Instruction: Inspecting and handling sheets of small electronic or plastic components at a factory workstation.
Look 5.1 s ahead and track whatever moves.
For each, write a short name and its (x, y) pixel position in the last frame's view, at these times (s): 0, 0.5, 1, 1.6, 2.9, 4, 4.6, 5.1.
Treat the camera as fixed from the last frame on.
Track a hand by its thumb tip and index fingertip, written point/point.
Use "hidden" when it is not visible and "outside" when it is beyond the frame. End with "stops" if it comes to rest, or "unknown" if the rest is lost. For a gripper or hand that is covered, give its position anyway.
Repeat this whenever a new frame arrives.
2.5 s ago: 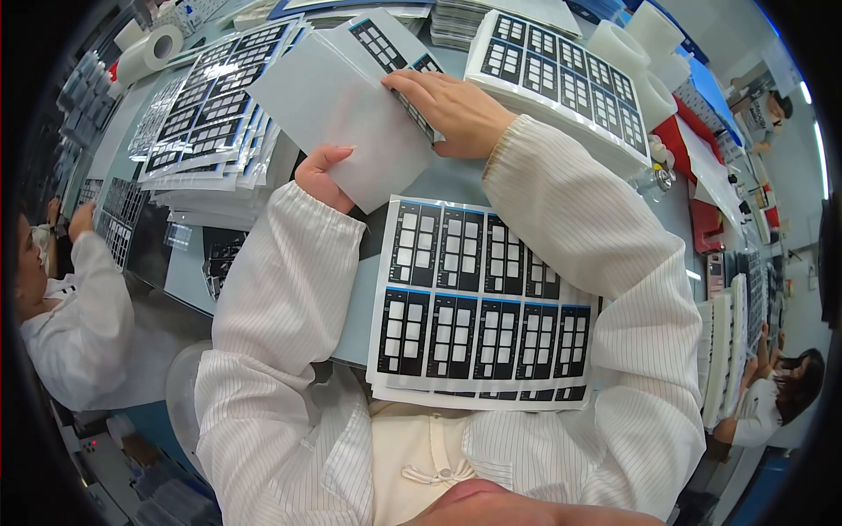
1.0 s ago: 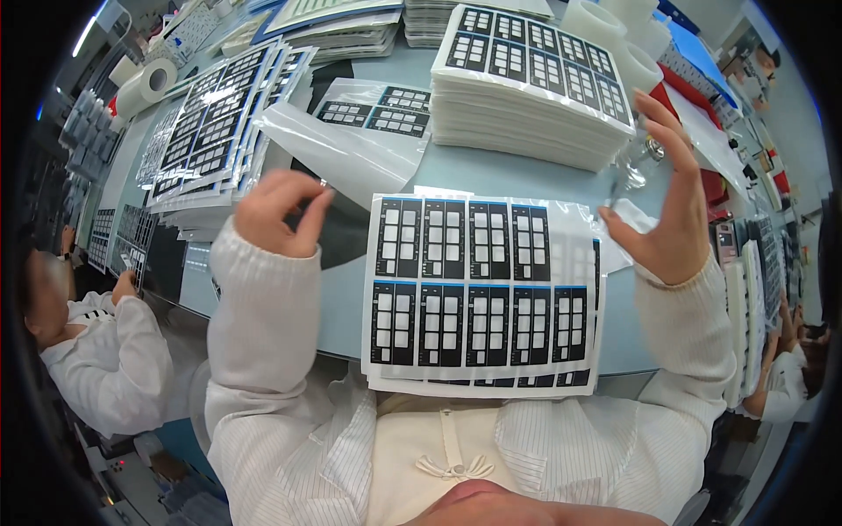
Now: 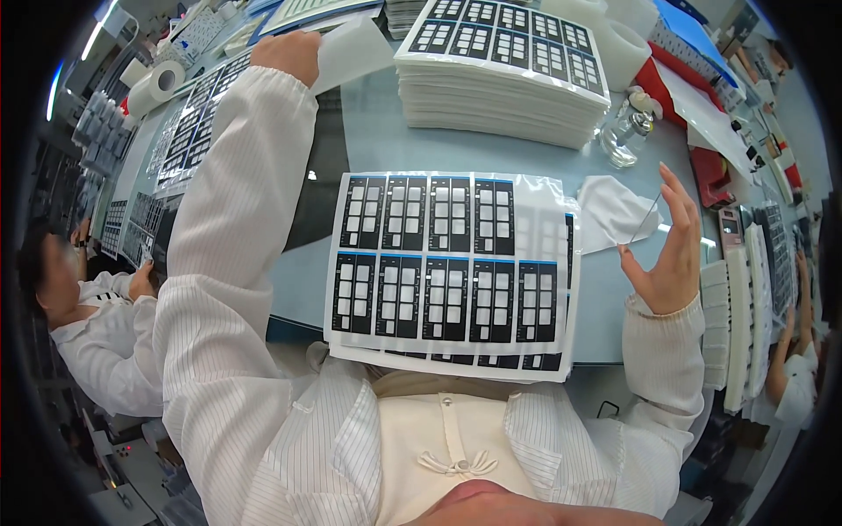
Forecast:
glossy backing sheet with a few black labels: (345, 55) (359, 109) (374, 111) stops
single black keypad label: (645, 218) (619, 231) (544, 215) (539, 221) (552, 219) (579, 158) (564, 28) (567, 32)
white sheet of black keypad labels: (449, 258) (449, 258) (447, 257) (450, 257) (458, 258) (467, 203) (494, 30) (496, 32)
left hand: (306, 59)/(312, 55) (369, 160)/(355, 124) (331, 189)/(335, 178) (330, 225)/(335, 212) (333, 230)/(319, 244) (318, 159)/(305, 179) outside/(390, 1) (419, 78)/(406, 21)
right hand: (640, 244)/(667, 186) (613, 264)/(640, 189) (544, 256)/(552, 165) (536, 264)/(541, 172) (577, 281)/(585, 298) (610, 211)/(616, 233) (595, 37)/(601, 55) (573, 110)/(600, 82)

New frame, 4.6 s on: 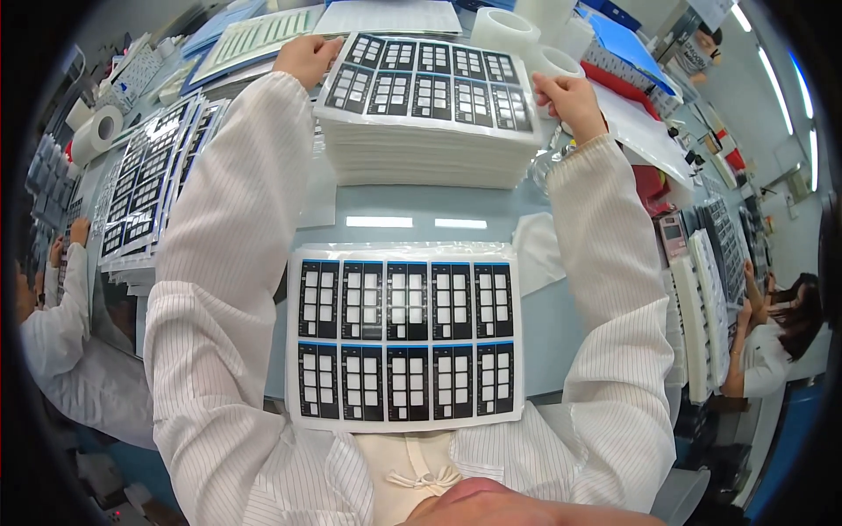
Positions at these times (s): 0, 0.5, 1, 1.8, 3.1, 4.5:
white sheet of black keypad labels: (432, 78) (435, 80) (438, 95) stops
clear protective plastic film: (407, 339) (407, 339) (407, 339) (388, 333) (388, 332) (404, 327)
left hand: (343, 41)/(330, 51) (359, 132)/(345, 72) (410, 226)/(410, 190) (338, 290)/(326, 243) (326, 238)/(321, 255) (320, 332)/(313, 261)
right hand: (531, 75)/(536, 92) (511, 151)/(535, 119) (514, 261)/(512, 244) (354, 267)/(328, 256) (334, 265)/(331, 261) (454, 372)/(450, 370)

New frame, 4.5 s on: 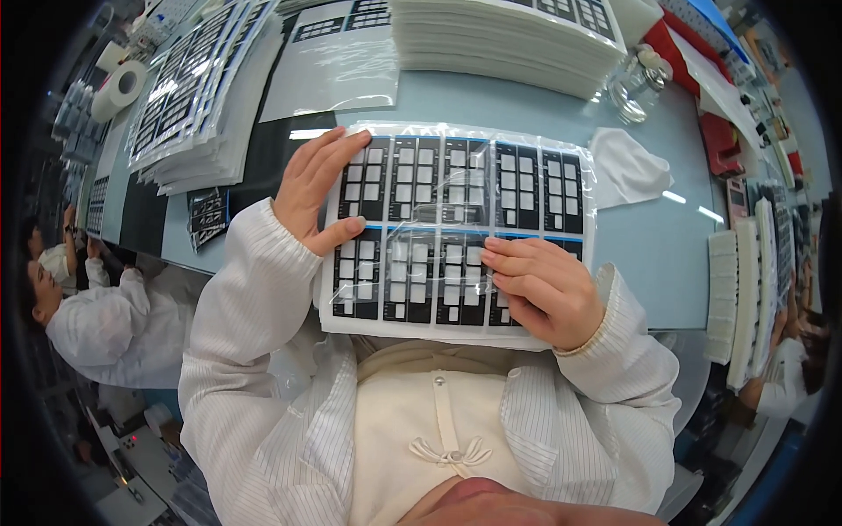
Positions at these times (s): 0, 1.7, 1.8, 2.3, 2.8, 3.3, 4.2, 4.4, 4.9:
white sheet of black keypad labels: (463, 230) (463, 230) (463, 230) (483, 196) (479, 235) (464, 253) (503, 253) stops
clear protective plastic film: (460, 224) (213, 345) (188, 322) (251, 366) hidden hidden hidden hidden hidden
left hand: (363, 220)/(363, 139) (171, 323)/(153, 293) (192, 342)/(168, 331) (206, 358)/(190, 361) (291, 222)/(282, 231) (339, 199)/(317, 210) (324, 184)/(314, 189) stops
right hand: (511, 282)/(508, 279) (605, 299)/(671, 224) (657, 245)/(691, 181) (601, 201)/(599, 189) (594, 223)/(589, 205) (590, 234)/(588, 211) (617, 216)/(616, 223) stops

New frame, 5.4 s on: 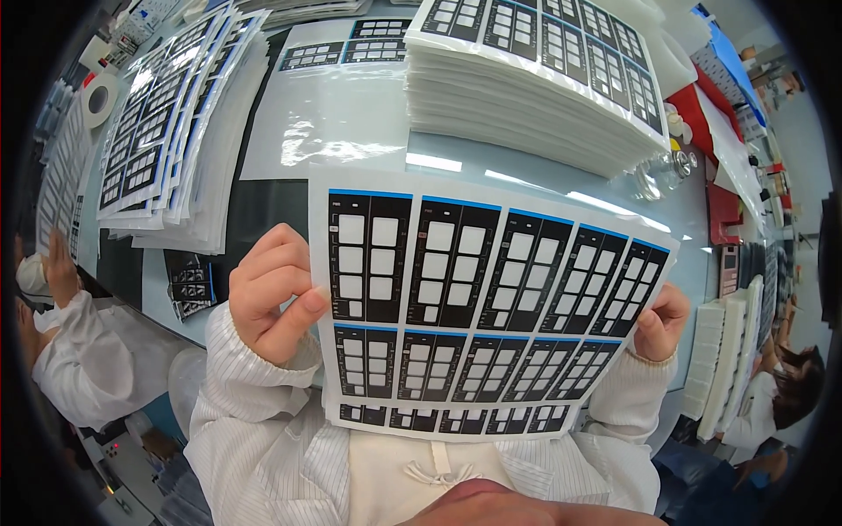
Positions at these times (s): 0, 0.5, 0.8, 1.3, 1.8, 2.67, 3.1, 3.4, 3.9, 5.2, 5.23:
white sheet of black keypad labels: (507, 335) (494, 334) (492, 335) (472, 335) (458, 333) (447, 327) (448, 329) (445, 328) (459, 334) (474, 330) (473, 330)
left hand: (334, 297)/(319, 294) (330, 294)/(312, 293) (329, 292)/(312, 293) (322, 291)/(308, 292) (317, 289)/(302, 294) (300, 259)/(293, 277) (307, 260)/(288, 288) (306, 260)/(289, 287) (311, 266)/(294, 292) (315, 257)/(331, 277) (316, 258)/(331, 279)
right hand: (643, 314)/(637, 314) (642, 315)/(635, 313) (640, 317)/(635, 314) (636, 321)/(630, 318) (626, 321)/(625, 320) (623, 303)/(620, 325) (627, 307)/(626, 330) (625, 307)/(625, 331) (625, 317)/(626, 336) (632, 304)/(629, 326) (631, 303)/(629, 325)

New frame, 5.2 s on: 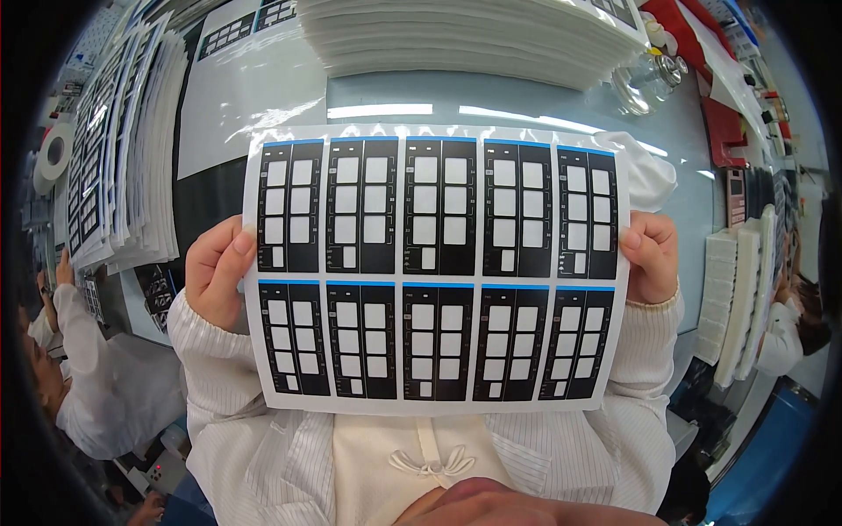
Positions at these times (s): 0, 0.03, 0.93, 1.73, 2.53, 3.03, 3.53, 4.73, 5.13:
white sheet of black keypad labels: (438, 281) (437, 282) (446, 275) (449, 273) (435, 257) (434, 253) (449, 223) (473, 238) (475, 237)
left hand: (242, 233)/(267, 250) (242, 233)/(268, 251) (250, 240)/(257, 268) (249, 230)/(270, 260) (256, 229)/(261, 255) (278, 319)/(267, 310) (255, 282)/(252, 288) (262, 303)/(258, 303) (262, 308)/(259, 308)
right hand: (626, 234)/(627, 262) (626, 234)/(626, 261) (634, 231)/(630, 252) (632, 223)/(626, 246) (620, 210)/(614, 234) (597, 245)/(601, 263) (635, 237)/(629, 251) (647, 237)/(637, 251) (651, 240)/(641, 252)

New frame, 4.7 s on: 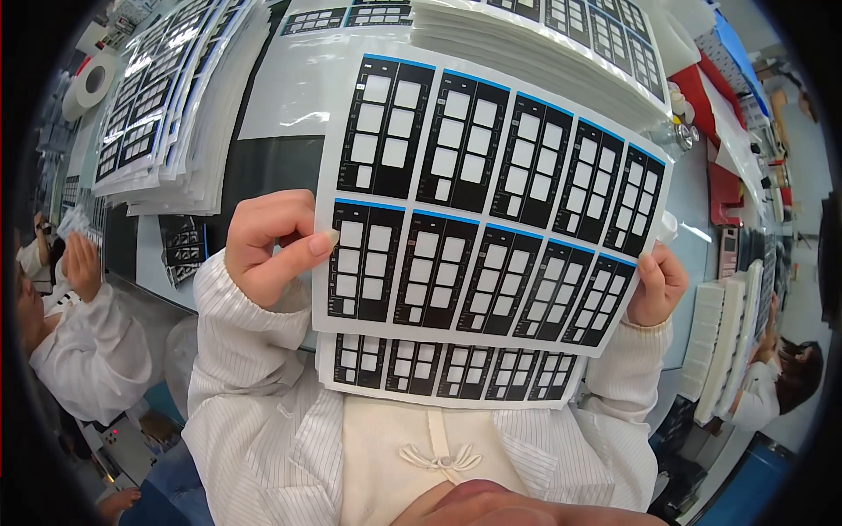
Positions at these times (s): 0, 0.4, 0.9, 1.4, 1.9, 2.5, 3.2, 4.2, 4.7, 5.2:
white sheet of black keypad labels: (516, 227) (518, 226) (517, 228) (515, 227) (514, 226) (499, 228) (487, 223) (466, 218) (464, 217) (477, 222)
left hand: (324, 244)/(313, 250) (324, 248)/(313, 254) (322, 247)/(310, 253) (320, 247)/(311, 251) (317, 243)/(308, 250) (307, 240)/(302, 244) (297, 231)/(285, 241) (294, 216)/(275, 233) (295, 212)/(280, 232) (308, 220)/(290, 236)
right hand: (646, 257)/(638, 272) (649, 260)/(640, 273) (650, 261)/(639, 271) (649, 262)/(638, 273) (649, 262)/(638, 271) (640, 263)/(629, 275) (629, 260)/(623, 279) (601, 238)/(597, 263) (601, 237)/(598, 261) (612, 241)/(608, 263)

